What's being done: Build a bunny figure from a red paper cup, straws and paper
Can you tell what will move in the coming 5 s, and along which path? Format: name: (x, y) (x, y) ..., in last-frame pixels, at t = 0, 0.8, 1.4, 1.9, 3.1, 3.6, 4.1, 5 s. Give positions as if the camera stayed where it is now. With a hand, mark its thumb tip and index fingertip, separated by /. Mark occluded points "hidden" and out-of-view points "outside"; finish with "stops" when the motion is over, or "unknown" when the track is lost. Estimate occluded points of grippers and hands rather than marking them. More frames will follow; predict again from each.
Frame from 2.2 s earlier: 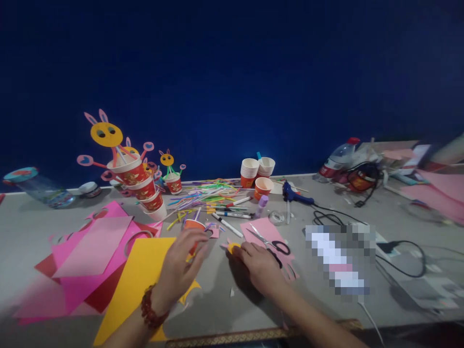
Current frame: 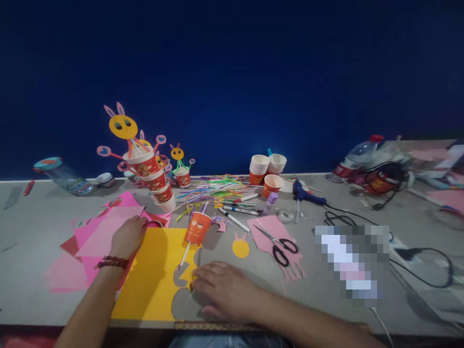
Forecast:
roll of double-sided tape: (149, 227) (206, 258) (235, 269) (231, 275) (239, 268) (236, 272) (230, 259) (225, 256)
left hand: (149, 217)/(145, 225) (197, 243)/(195, 248) (228, 287)/(235, 285) (236, 288)/(236, 286) (226, 273)/(232, 267) (235, 284)/(243, 275) (227, 274)/(237, 267) (232, 273)/(240, 265)
right hand: (203, 318)/(193, 287) (217, 293)/(214, 250) (247, 280)/(246, 268) (247, 265)/(237, 264) (251, 256)/(243, 280) (246, 262)/(237, 265) (245, 267)/(242, 255) (243, 265)/(245, 271)

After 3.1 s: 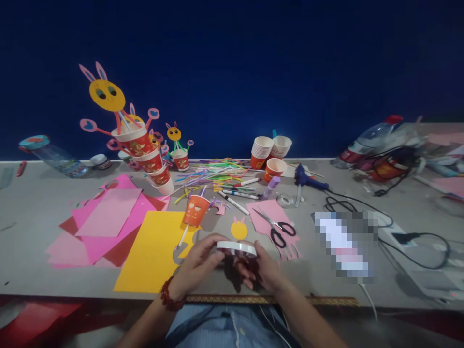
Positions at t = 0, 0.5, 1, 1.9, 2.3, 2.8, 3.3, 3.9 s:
roll of double-sided tape: (236, 249) (233, 253) (228, 241) (223, 238) (226, 239) (229, 240) (149, 226) (157, 231)
left hand: (223, 254)/(230, 248) (233, 264)/(240, 255) (225, 255)/(235, 248) (229, 254)/(237, 246) (223, 253)/(236, 244) (222, 259)/(236, 246) (156, 235)/(160, 225) (238, 268)/(240, 242)
right hand: (249, 238)/(240, 260) (244, 244)/(234, 246) (243, 248)/(240, 238) (240, 247)/(242, 252) (239, 250)/(240, 244) (242, 260)/(241, 265) (262, 238)/(261, 241) (247, 229)/(245, 222)

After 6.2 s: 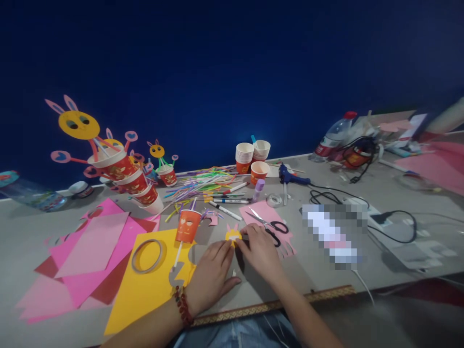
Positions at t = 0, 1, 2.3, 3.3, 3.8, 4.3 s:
yellow paper bunny face: (233, 237) (222, 233) (217, 231) (219, 231) stops
left hand: (240, 281)/(235, 248) (217, 237)/(217, 244) (216, 241)/(221, 243) (217, 242)/(219, 249) stops
right hand: (241, 238)/(242, 235) (225, 234)/(227, 225) (224, 237)/(218, 237) (222, 242)/(221, 246) stops

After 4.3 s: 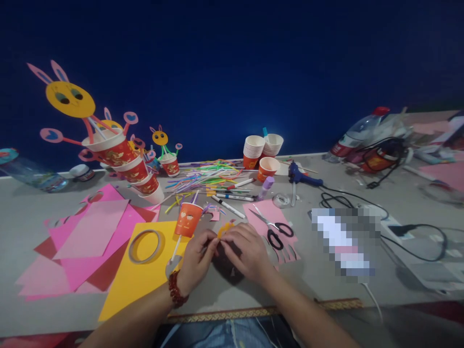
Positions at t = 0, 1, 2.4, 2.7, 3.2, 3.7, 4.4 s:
left hand: (217, 240)/(219, 247) (215, 232)/(216, 241) (215, 239)/(214, 255) (220, 241)/(222, 232) (218, 235)/(221, 240) (218, 241)/(223, 245) (217, 242)/(223, 246)
right hand: (224, 242)/(221, 244) (222, 249)/(224, 254) (237, 226)/(240, 209) (234, 229)/(237, 211) (230, 234)/(225, 233) (226, 236)/(221, 236) (226, 237)/(223, 240)

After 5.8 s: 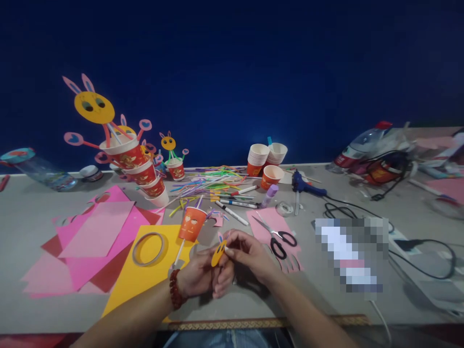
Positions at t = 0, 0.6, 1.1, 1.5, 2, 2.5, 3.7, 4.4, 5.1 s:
red paper cup with purple straws: (191, 223) (191, 223) (193, 225) (191, 223) (231, 259) (234, 264) (233, 270) stops
yellow paper bunny face: (218, 253) (215, 253) (241, 227) (242, 227) (265, 219) (251, 215) (242, 218) stops
left hand: (222, 249)/(221, 264) (218, 256)/(218, 267) (193, 219)/(181, 205) (196, 225)/(181, 201) (239, 276)/(214, 231) (233, 277)/(220, 240) stops
right hand: (228, 249)/(226, 244) (227, 251)/(225, 249) (251, 230)/(254, 233) (252, 230)/(254, 233) (272, 223)/(273, 225) (262, 217)/(265, 222) (251, 219)/(257, 224) (238, 226)/(237, 221) (238, 225)/(238, 223)

